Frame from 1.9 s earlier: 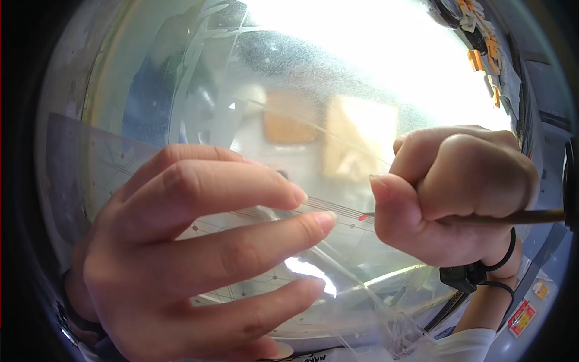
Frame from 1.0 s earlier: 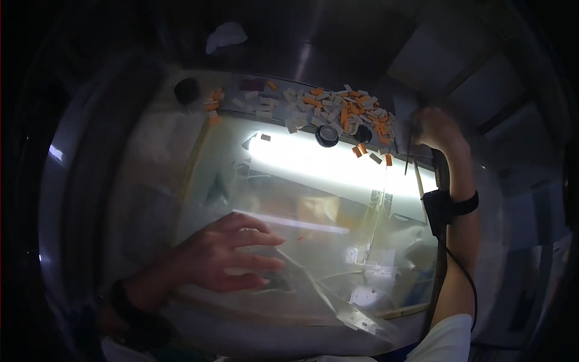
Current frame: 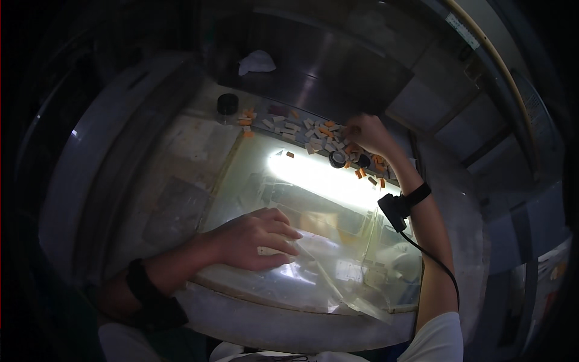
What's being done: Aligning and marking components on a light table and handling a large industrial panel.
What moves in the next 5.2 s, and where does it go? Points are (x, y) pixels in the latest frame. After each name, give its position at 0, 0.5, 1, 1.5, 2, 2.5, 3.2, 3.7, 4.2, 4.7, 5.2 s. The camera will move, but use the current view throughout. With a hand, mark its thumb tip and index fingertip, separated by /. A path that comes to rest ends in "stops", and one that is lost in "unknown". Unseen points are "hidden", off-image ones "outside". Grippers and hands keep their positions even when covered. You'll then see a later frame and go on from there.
right hand: (348, 135)/(345, 133) (338, 130)/(331, 125) (292, 152)/(287, 147) (371, 150)/(368, 147) (364, 146)/(362, 144) (355, 150)/(352, 147) (365, 148)/(360, 139) (371, 135)/(366, 127) (360, 130)/(360, 127) (358, 133)/(357, 130) (365, 132)/(365, 128)

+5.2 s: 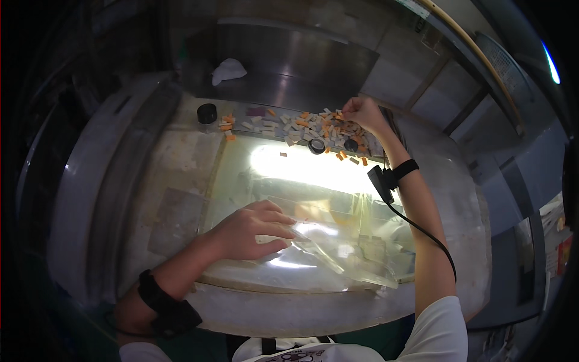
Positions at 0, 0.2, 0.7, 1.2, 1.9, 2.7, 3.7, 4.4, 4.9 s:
clear printed circuit film: (279, 240) (278, 240) (282, 246) (282, 246) (286, 241) (316, 233) (449, 285) (451, 214) (451, 214)
small orange spacer block: (343, 112) (340, 113) (320, 202) (302, 223) (315, 219) (331, 213) hidden hidden hidden
right hand: (343, 117)/(343, 113) (340, 119)/(338, 114) (323, 197)/(325, 194) (308, 224)/(306, 221) (378, 225)/(376, 205) (406, 263)/(403, 246) (486, 286)/(488, 283) (510, 253)/(515, 247) (495, 185)/(503, 169)

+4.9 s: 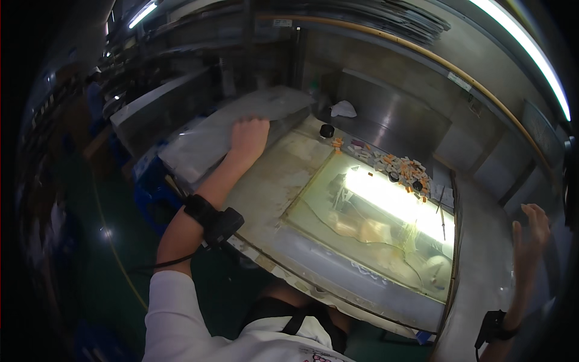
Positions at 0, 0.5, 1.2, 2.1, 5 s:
thin wooden brush: (454, 193) (454, 193) (454, 193) (454, 193) (412, 189)
clear printed circuit film: (231, 136) (235, 132) (324, 211) (364, 236) (355, 216)
left hand: (262, 129)/(262, 123) (259, 109)/(257, 108) (349, 223)/(362, 219) (354, 231)/(369, 205) (358, 222)/(363, 218)
right hand: (521, 225)/(528, 209) (494, 244)/(501, 225) (459, 236)/(463, 223) (404, 248)/(405, 247) (393, 181)/(391, 176)

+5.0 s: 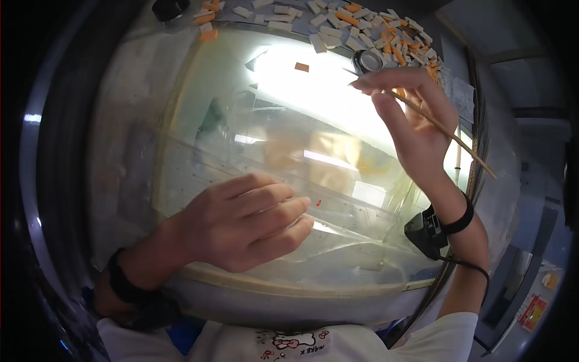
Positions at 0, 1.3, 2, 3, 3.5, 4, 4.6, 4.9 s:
thin wooden brush: (425, 116) (443, 73) (384, 156) (401, 175) (357, 171) (361, 141) (384, 155) (392, 166)
clear printed circuit film: (280, 213) hidden (280, 213) (281, 215) (259, 214) (259, 183) (263, 186) (267, 187)
right hand: (376, 91)/(370, 81) (383, 62)/(391, 64) (346, 177)/(334, 175) (378, 201)/(375, 177) (326, 173)/(319, 169) (326, 136)/(334, 141) (320, 164)/(359, 163) (321, 166)/(350, 176)

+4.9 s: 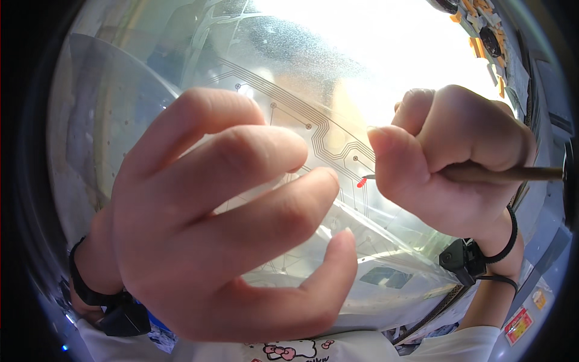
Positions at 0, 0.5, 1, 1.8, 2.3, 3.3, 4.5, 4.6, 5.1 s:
thin wooden brush: (479, 173) (479, 178) (479, 179) (476, 176) (474, 174) (547, 109) stops
clear printed circuit film: (274, 181) (275, 183) (276, 183) (276, 181) (276, 183) (276, 164) (292, 149) (288, 148) (288, 142)
small pale spacer block: hidden hidden hidden hidden hidden hidden outside outside (401, 56)
left hand: (297, 220)/(352, 235) (303, 227)/(354, 239) (305, 225)/(355, 240) (303, 216)/(359, 241) (293, 210)/(351, 235) (285, 215)/(324, 223) (293, 200)/(332, 197) (295, 201)/(331, 197) (285, 178)/(320, 172)

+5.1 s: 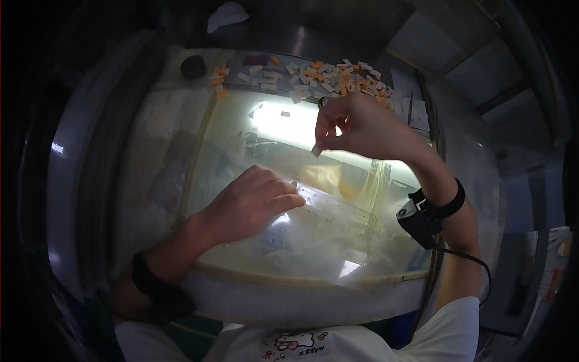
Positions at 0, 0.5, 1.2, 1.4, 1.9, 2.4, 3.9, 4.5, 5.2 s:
clear printed circuit film: (280, 213) (286, 211) (297, 211) (299, 209) (312, 212) (389, 261) (482, 235) stops
clear printed circuit film: hidden hidden hidden hidden hidden hidden (69, 193) (64, 203) (256, 253)
small pale spacer block: (317, 150) (303, 183) hidden hidden hidden (435, 268) hidden hidden hidden
left hand: (284, 209)/(297, 202) (295, 207)/(308, 197) (287, 205)/(307, 186) (289, 211)/(308, 186) (287, 210)/(298, 171) (254, 198)/(251, 195) (220, 112)/(196, 76) (93, 132)/(98, 128) (285, 266)/(298, 259)
right hand: (321, 145)/(327, 141) (308, 193)/(312, 188) (392, 229)/(394, 214) (385, 273)/(409, 239) (400, 280)/(410, 254) (443, 334)/(451, 329) (548, 230)/(553, 224) (472, 150)/(480, 125) (414, 187)/(385, 193)

